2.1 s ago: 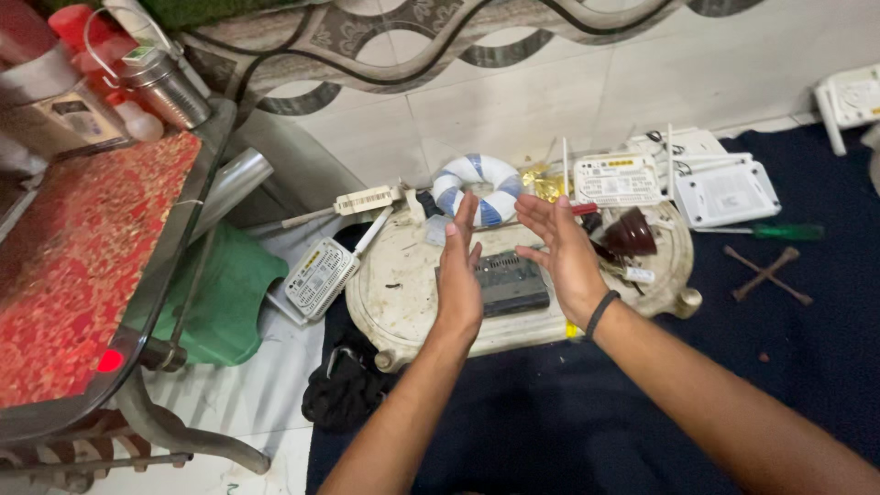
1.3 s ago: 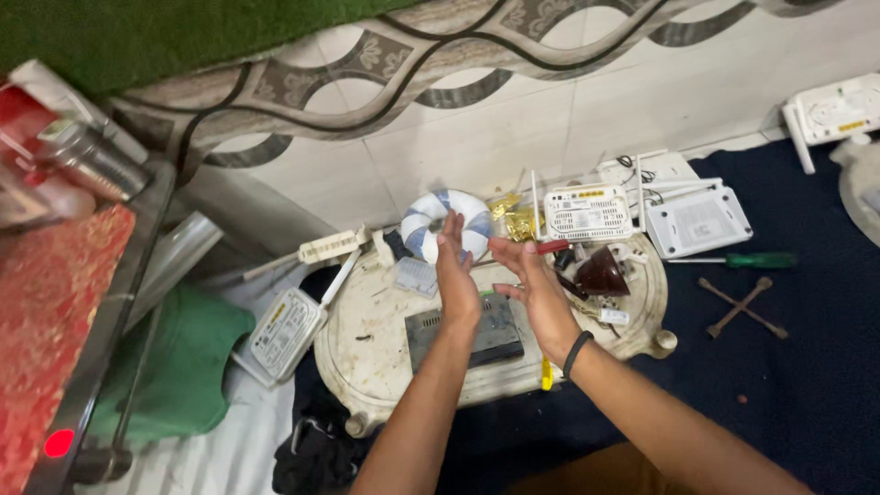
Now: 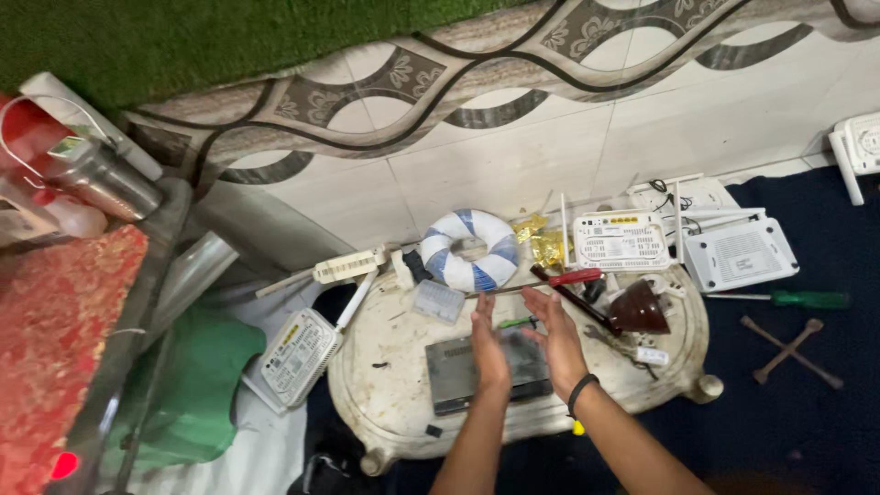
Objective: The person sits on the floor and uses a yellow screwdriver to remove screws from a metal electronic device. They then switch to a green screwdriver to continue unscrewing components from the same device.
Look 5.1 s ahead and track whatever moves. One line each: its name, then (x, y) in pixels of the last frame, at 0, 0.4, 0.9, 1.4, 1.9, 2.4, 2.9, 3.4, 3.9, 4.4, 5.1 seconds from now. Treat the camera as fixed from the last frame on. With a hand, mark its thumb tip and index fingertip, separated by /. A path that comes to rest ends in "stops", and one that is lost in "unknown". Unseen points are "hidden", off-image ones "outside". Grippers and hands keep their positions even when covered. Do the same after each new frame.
left hand: (472, 313)/(481, 292) (480, 323)/(490, 302) (475, 310)/(486, 291) (466, 322)/(477, 303) (500, 331)/(478, 308) (475, 382)/(453, 318) (408, 383)/(394, 317) (417, 380)/(403, 315) (476, 389)/(457, 328) (491, 395)/(471, 335) (497, 392)/(478, 330)
right hand: (559, 295)/(527, 290) (565, 292)/(535, 291) (547, 308)/(518, 304) (565, 310)/(536, 305) (552, 324)/(551, 311) (556, 364)/(558, 325) (481, 361)/(482, 318) (477, 352)/(477, 326) (543, 354)/(539, 327) (553, 338)/(547, 329) (551, 339)/(543, 325)

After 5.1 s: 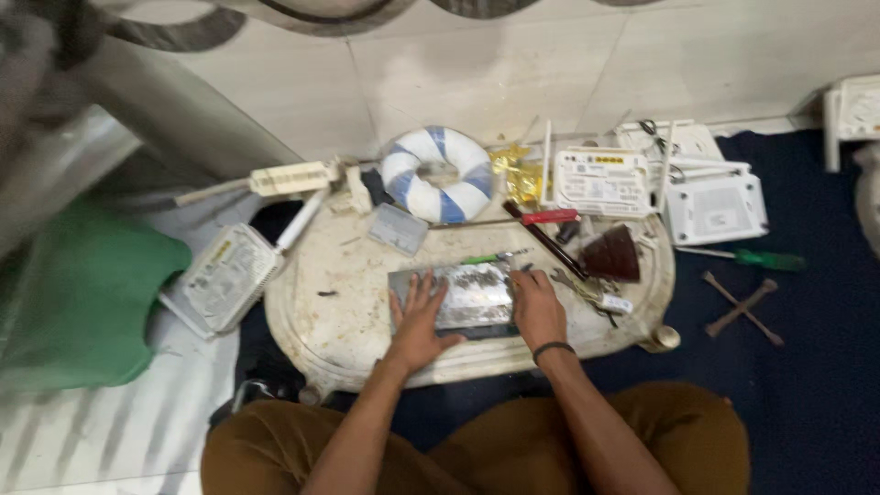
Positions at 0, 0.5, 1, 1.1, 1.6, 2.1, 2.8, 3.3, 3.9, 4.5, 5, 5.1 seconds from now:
dark metal electronic device: (457, 302) (457, 302) (457, 302) (457, 302) (457, 302) (457, 302) (463, 295) (466, 295) (463, 273) (425, 273) (445, 289) (450, 289)
yellow screwdriver: hidden hidden hidden hidden (514, 266) (518, 276) (522, 286) (529, 290) (531, 299) (524, 288) (522, 282) (521, 281)
left hand: (464, 343)/(443, 281) (456, 332)/(436, 273) (456, 332)/(438, 273) (460, 338)/(441, 280) (466, 337)/(445, 279) (469, 338)/(447, 280) (419, 294)/(386, 277) (472, 349)/(468, 284) (463, 322)/(445, 264) (405, 290)/(403, 279) (418, 297)/(421, 284) (420, 299)/(422, 283)
right hand: (521, 290)/(513, 276) (509, 277)/(503, 261) (506, 280)/(502, 265) (509, 284)/(505, 267) (515, 282)/(506, 265) (512, 283)/(503, 267) (497, 295)/(518, 277) (500, 293)/(507, 299) (516, 270)/(497, 268) (506, 279)/(497, 257) (502, 280)/(496, 258) (500, 286)/(495, 259)

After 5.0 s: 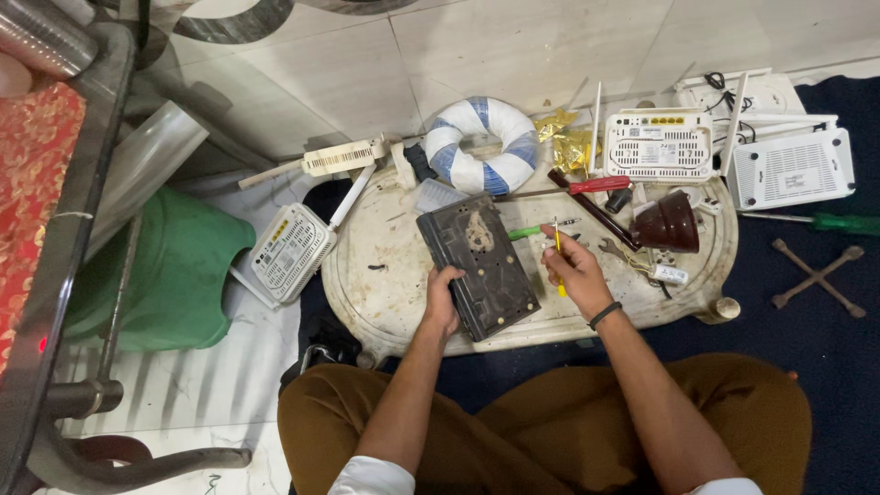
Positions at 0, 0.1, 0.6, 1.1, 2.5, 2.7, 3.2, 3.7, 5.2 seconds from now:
yellow screwdriver: (558, 261) (557, 261) (552, 246) (549, 250) (534, 271) (536, 272) (535, 266) (527, 270) hidden
left hand: (459, 271)/(463, 257) (461, 273)/(464, 257) (460, 274)/(464, 259) (460, 272)/(467, 259) (447, 273)/(450, 256) (448, 274)/(448, 251) (454, 272)/(449, 249) (462, 269)/(452, 246) (464, 250)/(475, 245)
right hand: (548, 255)/(542, 231) (545, 260)/(541, 232) (541, 261)/(543, 227) (538, 265)/(537, 235) (522, 283)/(524, 276) (521, 285)/(523, 273) (523, 284)/(523, 261) (511, 290)/(509, 260) (519, 286)/(521, 248)

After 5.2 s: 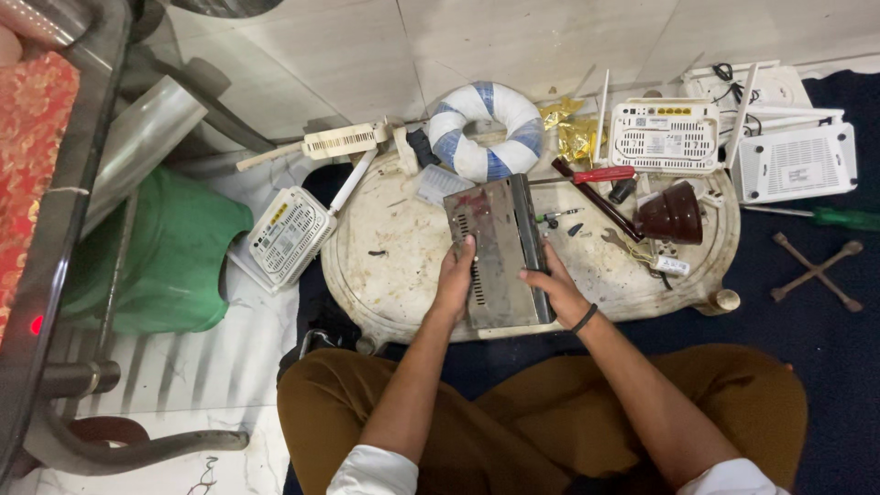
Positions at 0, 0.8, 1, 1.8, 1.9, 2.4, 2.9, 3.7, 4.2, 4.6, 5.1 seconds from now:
dark metal electronic device: (499, 256) (484, 254) (484, 254) (493, 252) (495, 250) (510, 240) (517, 247) (511, 236) stops
yellow screwdriver: hidden (532, 259) (532, 259) (539, 255) (544, 256) (542, 252) (540, 249) (533, 257) (548, 239) (549, 237) (570, 238)
left hand: (468, 239)/(479, 235) (457, 241)/(462, 239) (458, 240)/(462, 238) (452, 237)/(465, 238) (459, 240)/(468, 237) (476, 250)/(478, 235) (500, 266)/(497, 239) (516, 287)/(500, 223) (515, 287)/(502, 227) (499, 283)/(488, 228) (503, 284)/(498, 225)
right hand: (524, 276)/(526, 239) (515, 269)/(522, 249) (516, 267)/(523, 248) (523, 265)/(525, 247) (526, 263)/(526, 247) (539, 251)/(539, 246) (538, 256)/(530, 247) (519, 267)/(522, 251) (536, 257)/(538, 232) (548, 255)/(559, 223) (570, 241)/(566, 232)

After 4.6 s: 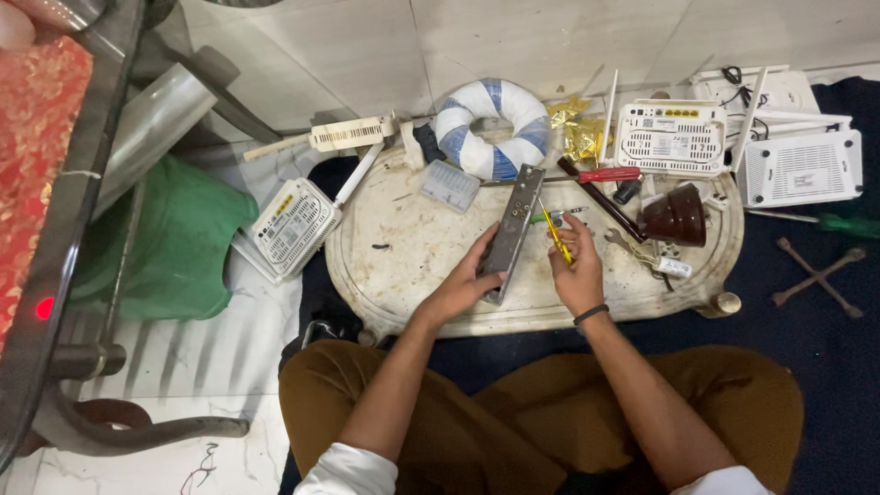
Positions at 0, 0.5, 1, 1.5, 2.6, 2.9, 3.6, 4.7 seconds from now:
dark metal electronic device: (513, 234) (518, 233) (526, 234) (532, 236) stops
yellow screwdriver: (555, 235) (577, 237) (539, 262) (541, 269) (523, 269) (506, 271) (496, 278) (511, 279)
left hand: (504, 280)/(495, 224) (509, 281)/(505, 222) (504, 263)/(526, 243) (511, 266)/(531, 246) (511, 264)/(530, 247) (507, 263)/(528, 244) stops
right hand: (554, 253)/(566, 221) (577, 240)/(573, 231) (538, 267)/(529, 265) (539, 271)/(533, 271) (511, 278)/(515, 270) (493, 289)/(496, 267) (497, 292)/(483, 246) (493, 294)/(504, 270)

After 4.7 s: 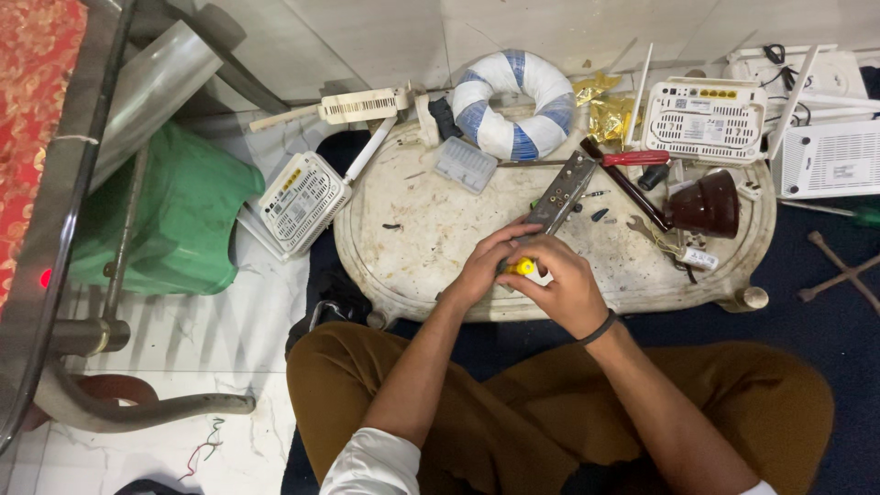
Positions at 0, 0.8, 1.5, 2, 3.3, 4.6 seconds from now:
right hand: (503, 281)/(516, 257) (511, 275)/(510, 239) (515, 272)/(510, 252) (524, 260)/(517, 245) (516, 270)/(508, 246) (514, 272)/(507, 247)

